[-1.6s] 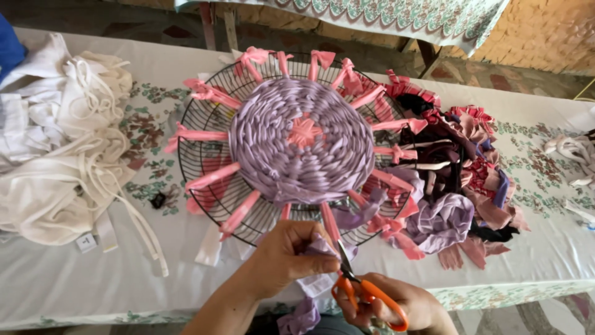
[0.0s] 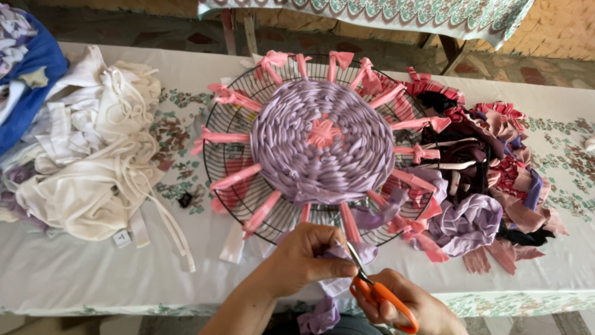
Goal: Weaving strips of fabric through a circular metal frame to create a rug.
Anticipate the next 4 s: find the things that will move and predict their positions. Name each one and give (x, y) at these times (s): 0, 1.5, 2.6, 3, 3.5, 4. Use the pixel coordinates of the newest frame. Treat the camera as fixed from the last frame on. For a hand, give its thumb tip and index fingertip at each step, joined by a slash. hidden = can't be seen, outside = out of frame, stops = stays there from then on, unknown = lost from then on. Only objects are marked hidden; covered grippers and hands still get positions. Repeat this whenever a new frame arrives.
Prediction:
orange-handled scissors: (369, 284) (477, 194) (473, 201) stops
lavender fabric strip: (346, 253) (332, 229) (352, 228) (356, 234) (346, 238) (314, 238)
left hand: (352, 275)/(339, 268) (324, 222)/(335, 210) (336, 219)/(337, 220) (351, 231)/(350, 195) (336, 220)/(334, 231) (294, 204)/(299, 199)
right hand: (381, 305)/(367, 304) (481, 203)/(498, 197) (399, 205)/(393, 205) (380, 208)/(376, 207) (350, 229)/(359, 203) (378, 238)/(375, 237)

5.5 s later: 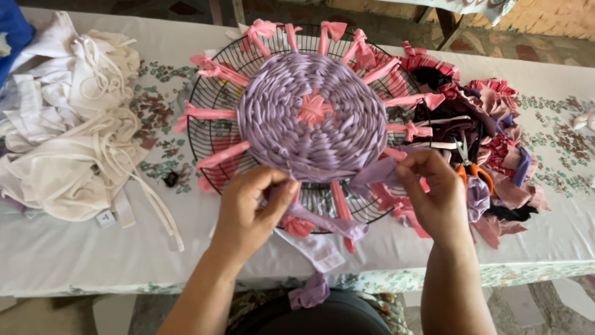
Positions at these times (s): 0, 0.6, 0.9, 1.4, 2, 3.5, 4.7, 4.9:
orange-handled scissors: (468, 167) (468, 167) (468, 167) (468, 167) (467, 167) (489, 169) (402, 205) (396, 204)
lavender fabric strip: (314, 218) (336, 227) stops
lavender fabric strip: (377, 173) (409, 166) (372, 179) (366, 193) (358, 207) (367, 209) (343, 219) (346, 213)
left hand: (296, 186)/(296, 188) (329, 211)/(328, 203) (306, 211)/(297, 196) (328, 206)/(328, 183) (305, 213)/(309, 202) (315, 195)/(315, 186) (349, 233)/(348, 197) (347, 224)/(344, 224)
right hand: (396, 171)/(399, 167) (476, 141)/(476, 139) (436, 162)/(437, 162) (407, 193)/(404, 189) (442, 183)/(453, 177) (451, 178)/(462, 168) (367, 223)/(366, 209) (361, 225)/(363, 205)

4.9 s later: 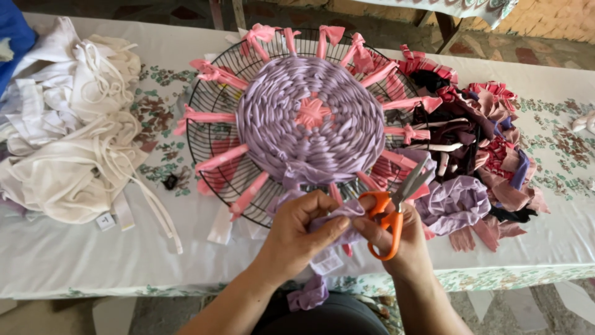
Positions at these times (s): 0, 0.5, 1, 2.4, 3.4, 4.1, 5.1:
orange-handled scissors: (392, 207) (383, 209) (367, 248) (368, 264) (363, 264) (464, 165) (440, 176)
lavender fabric strip: (342, 216) (342, 221) (342, 217) (334, 231) (338, 238) (337, 228) (356, 226)
left hand: (345, 227)/(342, 227) (340, 219)/(340, 216) (339, 215)/(340, 214) (334, 238)/(335, 227) (346, 248)/(330, 244) (320, 212)/(326, 208) (358, 235)/(367, 208)
right hand: (359, 228)/(362, 208) (369, 230)/(355, 213) (358, 272)/(354, 269) (375, 278)/(384, 306) (379, 284)/(352, 288) (446, 179)/(461, 198) (370, 235)/(378, 227)

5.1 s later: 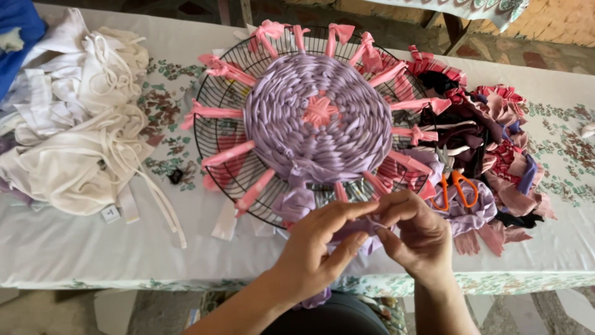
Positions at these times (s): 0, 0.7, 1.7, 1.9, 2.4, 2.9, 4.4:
lavender fabric strip: (297, 203) (319, 222) (299, 205) (300, 194) (307, 200) (304, 197) (317, 220)
lavender fabric strip: (363, 228) (365, 231) (327, 217) (313, 214) (318, 215) (320, 209) (337, 197)
left hand: (365, 237)/(375, 211) (329, 198)/(329, 196) (288, 204)/(283, 201) (298, 211)/(294, 208) (306, 216)/(305, 208) (302, 220)/(300, 211) (197, 160)/(214, 163)
right hand: (376, 237)/(385, 230) (396, 226)/(395, 216) (326, 220)/(323, 215) (312, 218)/(310, 215) (321, 213)/(317, 213) (331, 209)/(330, 206) (464, 218)/(453, 226)

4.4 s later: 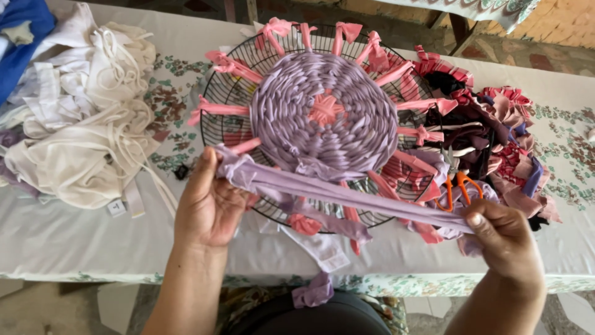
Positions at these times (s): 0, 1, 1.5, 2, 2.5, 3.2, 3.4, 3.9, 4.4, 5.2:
lavender fabric strip: (324, 218) (327, 190) (315, 195) (342, 192) (344, 225) (350, 224) (358, 224) (366, 225) (366, 220) (374, 215)
lavender fabric strip: (344, 195) (343, 221) (345, 218) (345, 215) (308, 192) (204, 194) (205, 201) (249, 194) (306, 206) (248, 206)
left hand: (206, 155)/(222, 158) (340, 210)/(343, 205) (333, 222)/(349, 199) (340, 219)/(338, 208) (211, 173)/(219, 161) (5, 196)/(5, 174) (50, 165)/(36, 154) (345, 222)/(340, 219) (297, 208)/(288, 215) (344, 229)/(347, 228)
right hand: (470, 219)/(459, 227) (351, 216)/(353, 208) (348, 215)/(350, 207) (355, 212)/(352, 209) (406, 194)/(391, 190) (417, 206)/(406, 206) (406, 211)/(394, 200) (378, 210)/(374, 206) (402, 211)/(402, 208) (388, 218)/(389, 212)

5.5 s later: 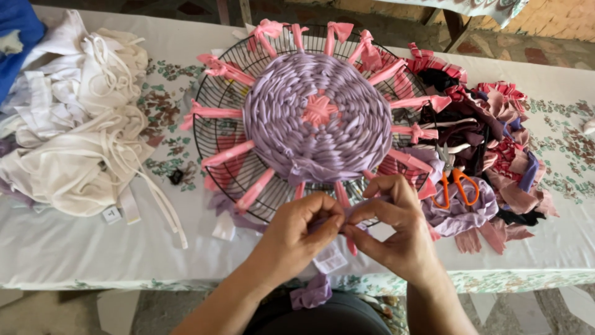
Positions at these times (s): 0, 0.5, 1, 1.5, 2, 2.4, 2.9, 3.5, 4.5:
lavender fabric strip: (361, 210) (359, 219) (366, 215) (354, 222) (350, 219) (348, 221) (361, 215) (368, 220) (417, 203)
lavender fabric strip: (237, 214) (235, 215) (236, 214) (235, 215) (236, 215) (236, 215) (230, 212) (235, 217) (182, 169)
left hand: (339, 227)/(340, 228) (336, 222)/(340, 216) (335, 222)/(334, 228) (329, 226)/(329, 230) (329, 224)/(331, 223) (334, 224)/(333, 225) (317, 213)/(315, 217) (338, 228)/(338, 227) (87, 146)/(100, 166)
right hand: (347, 235)/(350, 223) (369, 217)/(370, 210) (355, 235)/(361, 203) (364, 213)/(369, 220) (346, 233)/(349, 221) (349, 226)/(350, 218) (355, 227)/(356, 206) (360, 228)/(359, 219) (492, 207)/(482, 215)

